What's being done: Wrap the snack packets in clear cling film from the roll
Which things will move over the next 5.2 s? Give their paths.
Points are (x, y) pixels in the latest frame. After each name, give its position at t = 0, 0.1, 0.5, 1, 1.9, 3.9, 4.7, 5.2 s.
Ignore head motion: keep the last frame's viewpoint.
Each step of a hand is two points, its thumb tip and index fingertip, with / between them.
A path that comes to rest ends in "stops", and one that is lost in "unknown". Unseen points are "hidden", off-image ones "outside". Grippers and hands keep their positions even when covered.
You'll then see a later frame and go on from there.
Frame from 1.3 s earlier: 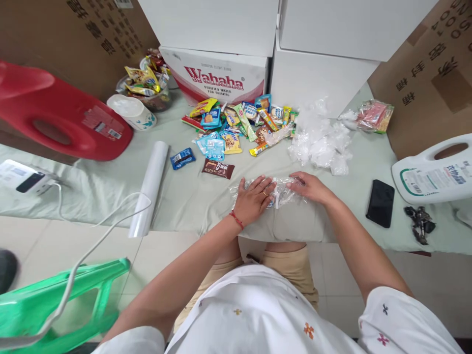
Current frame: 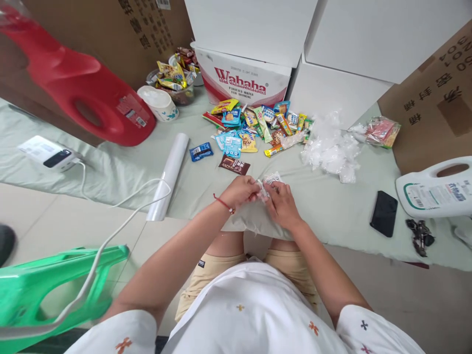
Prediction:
film-wrapped bundle of small snack packets: (266, 188) (271, 186) (277, 182) (281, 183) (280, 185) (392, 141) stops
crumpled wad of cling film: (331, 149) (331, 149) (331, 149) (331, 149) (331, 149) (334, 156) (319, 177) (314, 168)
left hand: (262, 188)/(257, 188) (271, 179)/(269, 181) (277, 182)/(280, 177) (294, 194)/(287, 182) (284, 206)/(286, 186) (321, 173)/(329, 137) (316, 187)/(315, 181) (306, 182)/(310, 174)
right hand: (265, 199)/(262, 181) (273, 196)/(274, 174) (277, 195)/(279, 175) (299, 188)/(293, 177) (288, 203)/(288, 178) (342, 166)/(344, 149) (336, 127)/(340, 116) (330, 153)/(327, 153)

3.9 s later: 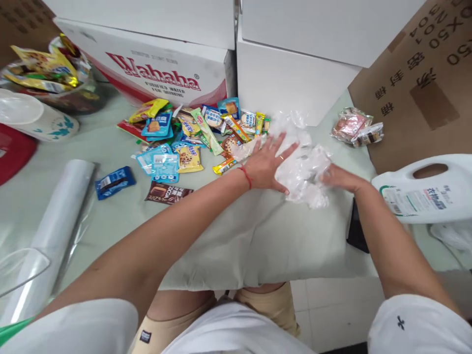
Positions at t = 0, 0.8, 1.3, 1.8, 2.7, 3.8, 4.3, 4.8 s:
crumpled wad of cling film: (302, 167) (287, 195) (281, 182) (279, 196) (286, 237) hidden hidden hidden
white charging cable: (33, 273) (33, 273) (33, 273) (33, 273) (33, 273) outside outside outside
left hand: (288, 192)/(292, 145) (283, 210)/(282, 200) (271, 204)/(276, 192) (272, 208)/(278, 181) (288, 264)/(298, 229) (31, 313)/outside outside (14, 257)/(28, 243)
right hand: (313, 177)/(314, 154) (301, 129)/(306, 114) (299, 160)/(297, 159) (291, 115)/(290, 110) (267, 258)/(287, 211) unknown

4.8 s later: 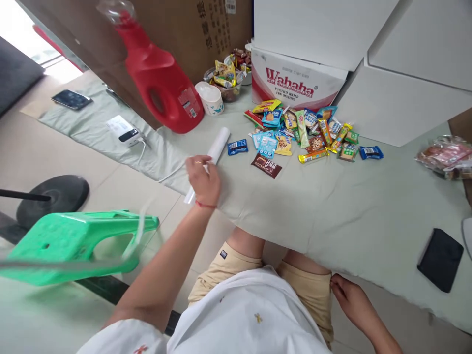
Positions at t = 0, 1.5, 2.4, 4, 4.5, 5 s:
roll of cling film: (209, 160) (278, 210) (281, 218) (278, 210) (241, 187) (208, 166)
white charging cable: (159, 187) (168, 190) stops
sheet of clear cling film: hidden (301, 224) (337, 222) (323, 219) (329, 219) (327, 218)
left hand: (209, 166)/(211, 162) (294, 203)/(286, 196) (295, 208)/(286, 202) (292, 186)/(281, 188) unknown
right hand: (330, 282)/(331, 291) (305, 190)/(313, 205) (389, 202)/(382, 215) (344, 200)/(345, 185) (314, 206)/(319, 189) (310, 199)/(316, 185)

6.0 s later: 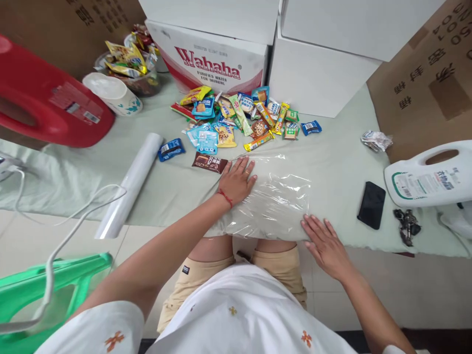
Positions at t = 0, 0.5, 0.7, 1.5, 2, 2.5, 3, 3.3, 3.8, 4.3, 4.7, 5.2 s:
sheet of clear cling film: (267, 197) (269, 199) (267, 199) (262, 203) (260, 203) (261, 204) (262, 201) (262, 201) (262, 201) (259, 203) (262, 201) (256, 208)
long yellow snack bar: (259, 142) (259, 142) (259, 142) (254, 140) (244, 112) (255, 184) (262, 199) (262, 199) (262, 199) (257, 202) (263, 204) (263, 204)
pale green snack bar: (240, 114) (240, 114) (240, 114) (240, 114) (238, 108) (258, 173) (265, 186) (265, 186) (265, 186) (253, 185) (265, 187) (263, 191)
orange snack bar: (265, 115) (265, 115) (265, 115) (265, 115) (265, 115) (265, 115) (260, 114) (280, 112) (282, 157) (258, 196) (263, 199) (263, 199)
short yellow snack bar: (280, 118) (280, 118) (280, 118) (280, 118) (280, 118) (280, 118) (280, 118) (283, 120) (273, 154) (257, 192) (263, 195) (263, 195)
left hand: (256, 177)/(255, 162) (253, 179)/(252, 165) (254, 179)/(252, 165) (251, 183)/(252, 168) (250, 183)/(252, 168) (244, 177)/(251, 166) (247, 179)/(251, 168) (247, 179)/(251, 168) (246, 178)/(252, 169) (242, 173)/(248, 166) (247, 165)/(255, 148) (242, 190)/(248, 191)
right hand: (307, 243)/(302, 223) (300, 196)/(302, 198) (306, 195)/(309, 199) (260, 146)/(261, 142) (244, 122)/(251, 119) (265, 199)/(265, 190) (260, 115)/(266, 111) (276, 116)/(285, 117) (279, 164)/(275, 157) (259, 199)/(254, 182) (274, 168)/(272, 162) (280, 193)/(278, 198)

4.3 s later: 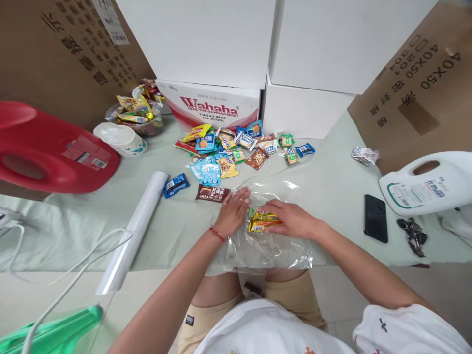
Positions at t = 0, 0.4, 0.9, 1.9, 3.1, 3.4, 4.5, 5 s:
sheet of clear cling film: (267, 228) (269, 226) (267, 235) (274, 234) (271, 221) (275, 218) (255, 220) (258, 224)
long yellow snack bar: (265, 228) (271, 229) (271, 229) (276, 225) (281, 223) (282, 220) (262, 223) (262, 226)
pale green snack bar: (260, 211) (270, 210) (270, 215) (276, 215) hidden hidden (261, 211) (262, 212)
left hand: (247, 200)/(252, 192) (252, 191)/(257, 174) (251, 219)/(256, 219) (259, 235)/(271, 232) (277, 228)/(286, 217) (274, 225)/(283, 214) (235, 213)/(242, 197) (240, 222)/(240, 225)
right hand: (268, 226)/(261, 208) (277, 191)/(274, 185) (288, 217)/(286, 222) (301, 236)/(291, 235) (288, 207)/(289, 208) (302, 197)/(303, 201) (269, 221)/(269, 209) (268, 223)/(266, 213)

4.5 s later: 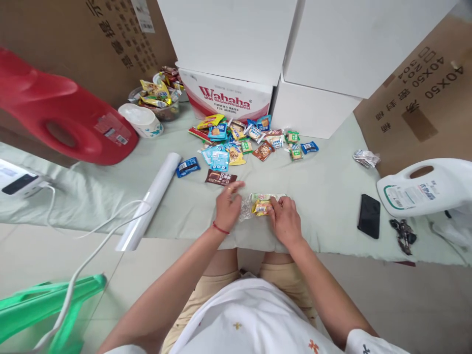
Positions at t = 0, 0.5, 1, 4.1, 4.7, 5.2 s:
white charging cable: (102, 247) (102, 247) (102, 247) (102, 247) outside (21, 315)
sheet of clear cling film: (257, 206) (260, 208) (270, 200) (346, 124) stops
long yellow snack bar: (263, 208) (263, 211) (276, 200) (346, 125) stops
left hand: (240, 197)/(247, 184) (244, 206)/(243, 208) (271, 204)/(270, 196) (251, 219)/(251, 227) (90, 206)/(39, 208) (154, 199)/(148, 207)
right hand: (270, 207)/(271, 197) (269, 209)/(267, 201) (270, 219)/(269, 198) (315, 154)/(311, 155) (230, 187)/(225, 189) (248, 218)/(245, 218)

